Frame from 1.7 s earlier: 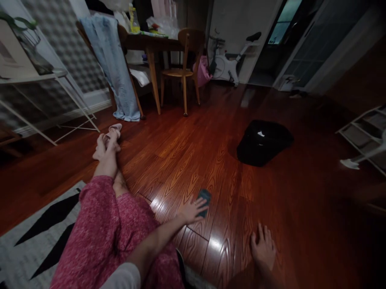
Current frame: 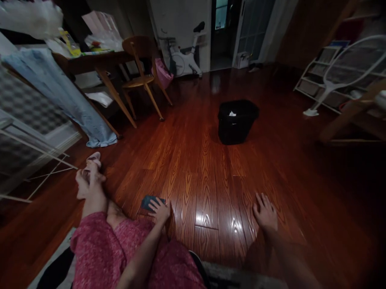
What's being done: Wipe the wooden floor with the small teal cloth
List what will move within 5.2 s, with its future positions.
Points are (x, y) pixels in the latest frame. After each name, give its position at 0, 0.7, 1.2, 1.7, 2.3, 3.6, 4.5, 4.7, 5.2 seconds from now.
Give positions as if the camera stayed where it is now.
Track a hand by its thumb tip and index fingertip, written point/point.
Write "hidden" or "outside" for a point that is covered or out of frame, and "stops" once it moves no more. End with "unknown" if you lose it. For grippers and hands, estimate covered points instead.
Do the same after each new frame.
small teal cloth: (153, 203) (222, 216) (144, 199) (173, 178) (214, 178) (236, 214) (158, 198) (187, 197) (216, 209)
left hand: (175, 205)/(170, 194) (222, 237)/(227, 222) (154, 197)/(147, 193) (185, 183)/(177, 177) (214, 191)/(217, 183) (237, 236)/(241, 221) (170, 202)/(164, 196) (198, 212)/(194, 199) (219, 228)/(221, 216)

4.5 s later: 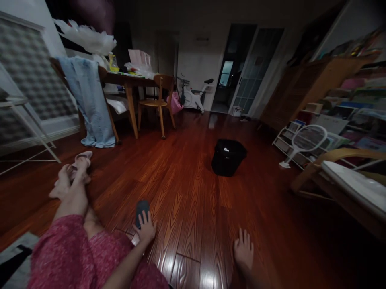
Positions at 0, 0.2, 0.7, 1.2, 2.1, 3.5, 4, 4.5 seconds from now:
small teal cloth: (142, 214) (173, 219) (200, 238) (147, 218) (141, 216) (182, 229) (178, 222) (173, 222)
left hand: (153, 220)/(148, 213) (181, 238)/(178, 222) (200, 260)/(204, 247) (159, 232)/(154, 219) (152, 226)/(150, 215) (186, 259)/(186, 240) (179, 240)/(181, 231) (179, 249)/(177, 231)

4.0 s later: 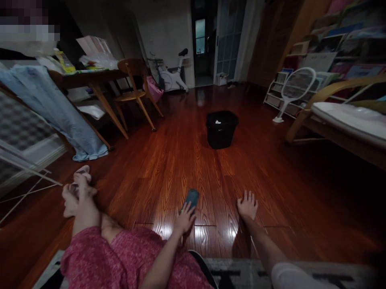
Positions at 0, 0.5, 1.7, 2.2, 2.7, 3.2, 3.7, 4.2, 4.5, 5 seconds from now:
small teal cloth: (190, 201) (186, 203) (183, 202) (179, 189) (153, 176) (202, 165) (158, 168) (141, 181) (178, 173) (174, 177)
left hand: (195, 216)/(195, 208) (197, 223)/(192, 209) (193, 225)/(188, 207) (185, 201)/(185, 193) (162, 178)/(157, 176) (206, 176)/(206, 170) (166, 173)/(163, 170) (154, 181)/(146, 181) (187, 182)/(182, 175) (177, 188)/(178, 181)
right hand: (241, 199)/(246, 192) (241, 200)/(246, 191) (242, 200)/(247, 191) (219, 213)/(210, 203) (216, 216)/(205, 206) (217, 218)/(205, 205) (216, 218)/(205, 206) (217, 216)/(206, 206) stops

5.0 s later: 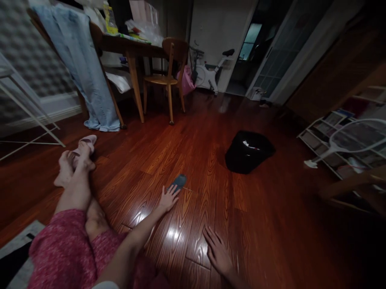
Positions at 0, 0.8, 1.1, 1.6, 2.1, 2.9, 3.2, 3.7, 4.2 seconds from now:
small teal cloth: (178, 184) (158, 196) (192, 220) (190, 238) (160, 208) (157, 209) (184, 227) (159, 210) (201, 245)
left hand: (177, 197)/(180, 190) (167, 211)/(165, 199) (198, 247)/(197, 227) (195, 268)/(199, 242) (170, 216)/(169, 203) (166, 219)/(165, 206) (187, 250)/(188, 228) (176, 228)/(174, 219) (203, 270)/(207, 249)
right hand: (210, 247)/(203, 231) (208, 244)/(202, 229) (209, 243)/(202, 228) (224, 248)/(229, 232) stops

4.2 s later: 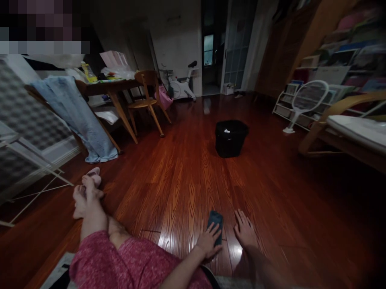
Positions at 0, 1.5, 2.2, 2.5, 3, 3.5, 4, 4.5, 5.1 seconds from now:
small teal cloth: (215, 226) (213, 229) (169, 215) (212, 228) (163, 217) (208, 224) (183, 214) (209, 228) (225, 219)
left hand: (222, 245)/(221, 228) (221, 254)/(219, 234) (182, 222)/(176, 213) (220, 251)/(218, 229) (178, 222)/(170, 214) (213, 241)/(213, 226) (194, 229)/(188, 214) (204, 240)/(203, 221) (190, 243)/(187, 225)
right hand: (237, 224)/(235, 210) (237, 224)/(235, 209) (237, 224)/(235, 210) (238, 224)/(235, 210) (237, 224)/(235, 211) (237, 224)/(235, 210) (237, 224)/(235, 210) (234, 221)/(233, 208) (213, 225)/(215, 211)

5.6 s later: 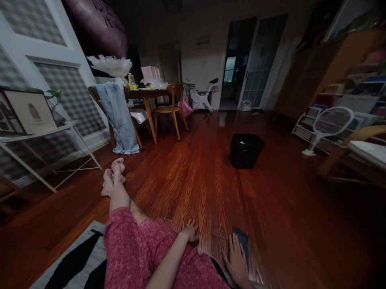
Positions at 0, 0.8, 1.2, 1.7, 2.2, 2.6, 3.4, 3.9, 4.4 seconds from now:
small teal cloth: (241, 246) (241, 254) (232, 222) (228, 238) (214, 213) (225, 251) (222, 246) (217, 215) (220, 248)
right hand: (224, 250)/(229, 234) (232, 273)/(233, 245) (226, 230)/(226, 216) (229, 257)/(219, 232) (210, 223)/(208, 207) (226, 271)/(216, 244) (227, 267)/(214, 241) (213, 223)/(210, 211) (220, 270)/(210, 247)

